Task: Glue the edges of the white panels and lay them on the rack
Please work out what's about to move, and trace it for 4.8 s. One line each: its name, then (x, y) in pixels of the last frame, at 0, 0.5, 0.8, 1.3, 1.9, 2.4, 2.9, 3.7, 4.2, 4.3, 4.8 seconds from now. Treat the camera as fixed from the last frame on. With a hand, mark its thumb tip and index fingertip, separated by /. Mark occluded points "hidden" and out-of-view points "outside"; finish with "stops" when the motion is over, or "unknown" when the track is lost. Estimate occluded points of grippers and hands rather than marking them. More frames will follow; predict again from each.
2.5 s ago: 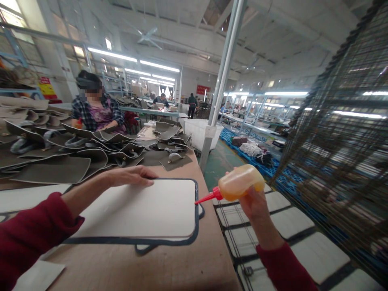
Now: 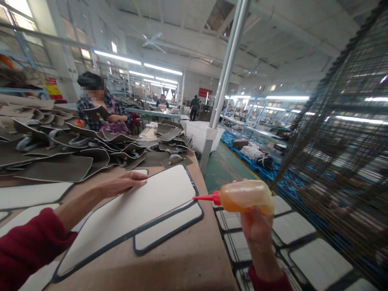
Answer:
glue squeeze bottle with red nozzle: (244, 196) (238, 193) (233, 189) (227, 187) (223, 189) (218, 191) (215, 191) (208, 196) (204, 206) (211, 199) (242, 161)
long white panel with dark edging: (136, 212) (147, 209) (148, 210) (151, 209) (152, 210) (154, 209) (156, 202) (156, 189) (155, 183) (154, 185) (143, 198)
left hand: (149, 185)/(154, 187) (152, 187)/(157, 188) (153, 188)/(156, 189) (154, 187)/(155, 189) (156, 185)/(157, 187) (158, 183)/(157, 184) (159, 176)/(157, 179) (158, 170)/(155, 172) (157, 165)/(150, 168) (155, 165)/(149, 169) (148, 178)/(145, 178)
right hand: (252, 202)/(254, 184) (243, 195)/(250, 181) (238, 192)/(244, 179) (231, 190)/(237, 178) (227, 191)/(231, 177) (223, 191)/(227, 177) (221, 192)/(223, 179) (214, 198)/(216, 181) (211, 204)/(211, 187) (220, 196)/(216, 183) (247, 163)/(253, 154)

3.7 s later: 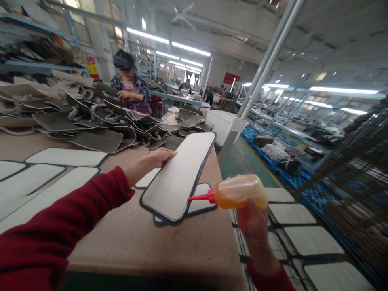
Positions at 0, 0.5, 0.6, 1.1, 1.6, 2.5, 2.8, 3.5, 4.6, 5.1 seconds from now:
glue squeeze bottle with red nozzle: (238, 192) (230, 202) (240, 196) (290, 162) (265, 184) (292, 173) (267, 180) (252, 190) (244, 212) (237, 216)
long white panel with dark edging: (180, 173) (179, 167) (178, 169) (171, 180) (173, 180) (170, 188) (173, 197) (174, 191) (176, 183) (176, 177)
left hand: (184, 155)/(180, 157) (183, 150)/(175, 151) (181, 150)/(174, 153) (178, 162)/(173, 161) (174, 165)/(172, 165) (173, 170)/(171, 168) (179, 168)/(174, 168) (180, 163)/(172, 165) (177, 161)/(174, 161) (175, 158)/(171, 159)
right hand: (246, 196)/(247, 178) (241, 202)/(239, 183) (254, 196)/(246, 180) (301, 165)/(308, 155) (285, 185)/(281, 164) (302, 179)/(308, 164) (275, 184)/(283, 169) (262, 195)/(265, 177) (256, 222)/(255, 193) (249, 228)/(247, 196)

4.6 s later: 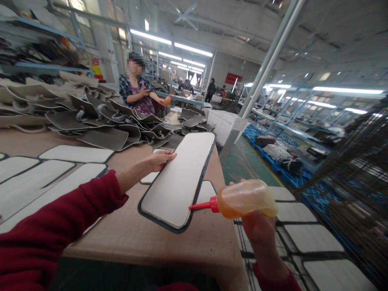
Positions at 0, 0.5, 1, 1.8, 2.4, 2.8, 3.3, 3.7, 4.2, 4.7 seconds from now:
glue squeeze bottle with red nozzle: (244, 200) (237, 203) (240, 187) (247, 169) (245, 177) (278, 184) (360, 287) hidden hidden outside
long white panel with dark edging: (180, 177) (180, 172) (180, 171) (195, 185) (201, 184) (211, 188) (249, 224) outside outside outside
left hand: (181, 156)/(178, 156) (179, 154)/(176, 154) (179, 152)/(175, 152) (195, 167)/(198, 161) (203, 170)/(209, 162) (213, 176)/(218, 168) (255, 207)/(254, 192) outside/(338, 277) outside outside/(379, 286)
right hand: (254, 207)/(254, 184) (248, 213)/(247, 187) (248, 193)/(253, 174) (254, 170)/(259, 164) (250, 176)/(258, 171) (284, 188)/(294, 188) outside unknown

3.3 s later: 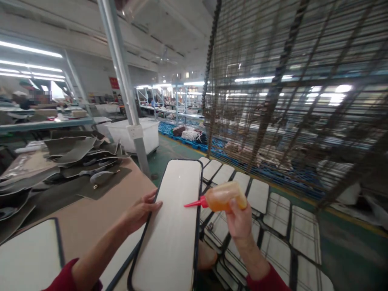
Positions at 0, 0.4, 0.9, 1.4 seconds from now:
glue squeeze bottle with red nozzle: (224, 197) (292, 218) (321, 256) (282, 206)
long white panel with dark edging: (172, 220) (224, 236) (249, 230) (237, 204)
left hand: (166, 204)/(168, 188) (224, 216)/(221, 199) (249, 212)/(243, 200) (235, 189)/(235, 183)
right hand: (230, 198)/(232, 189) (305, 224)/(304, 209) (334, 256)/(324, 225) (288, 209)/(295, 195)

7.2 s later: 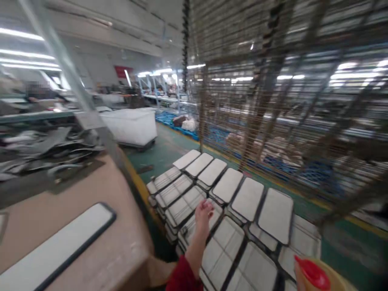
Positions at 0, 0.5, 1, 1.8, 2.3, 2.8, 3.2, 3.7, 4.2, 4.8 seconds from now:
glue squeeze bottle with red nozzle: hidden (202, 209) (190, 202) (166, 189) (160, 166) (171, 178) (156, 181) (155, 179) (157, 181) (153, 183)
long white panel with dark edging: (55, 250) (30, 266) (29, 268) (38, 289) outside outside hidden hidden hidden hidden
left hand: (210, 204)/(207, 200) (80, 225)/(76, 221) (76, 226)/(74, 219) (86, 236)/(83, 224) (95, 208)/(99, 213) (99, 215)/(106, 215) (80, 225)/(92, 224) (66, 218)/(76, 217) (68, 205)/(62, 209) (67, 198)/(72, 206)

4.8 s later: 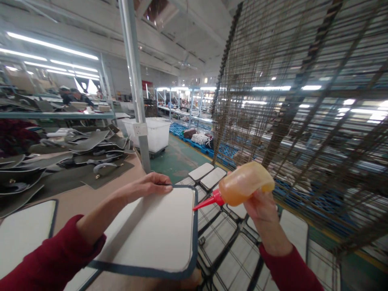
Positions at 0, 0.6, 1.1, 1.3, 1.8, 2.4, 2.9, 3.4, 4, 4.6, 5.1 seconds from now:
glue squeeze bottle with red nozzle: (243, 184) (243, 185) (238, 189) (238, 191) (238, 194) (239, 180) (232, 165) (228, 167) (221, 174) (217, 183) (216, 191)
long white panel with dark edging: (142, 230) (141, 229) (137, 232) (136, 233) (133, 232) (154, 222) (158, 218) (159, 221) (153, 227) (150, 233) (152, 228)
left hand: (175, 188)/(167, 195) (175, 188)/(170, 194) (170, 187)/(166, 193) (167, 186)/(164, 193) (160, 185)/(158, 191) (157, 183)/(158, 184) (157, 183)/(159, 188) (156, 188)/(158, 192) (154, 186)/(153, 191) (155, 179)/(153, 184) (154, 177)/(154, 178)
right hand: (257, 187)/(247, 164) (255, 186)/(246, 163) (251, 191)/(243, 168) (252, 193)/(242, 171) (250, 196)/(240, 173) (245, 184)/(249, 169) (238, 165)/(241, 161) (233, 166)/(235, 162) (226, 173)/(228, 167) (225, 183)/(225, 171) (222, 194)/(220, 171)

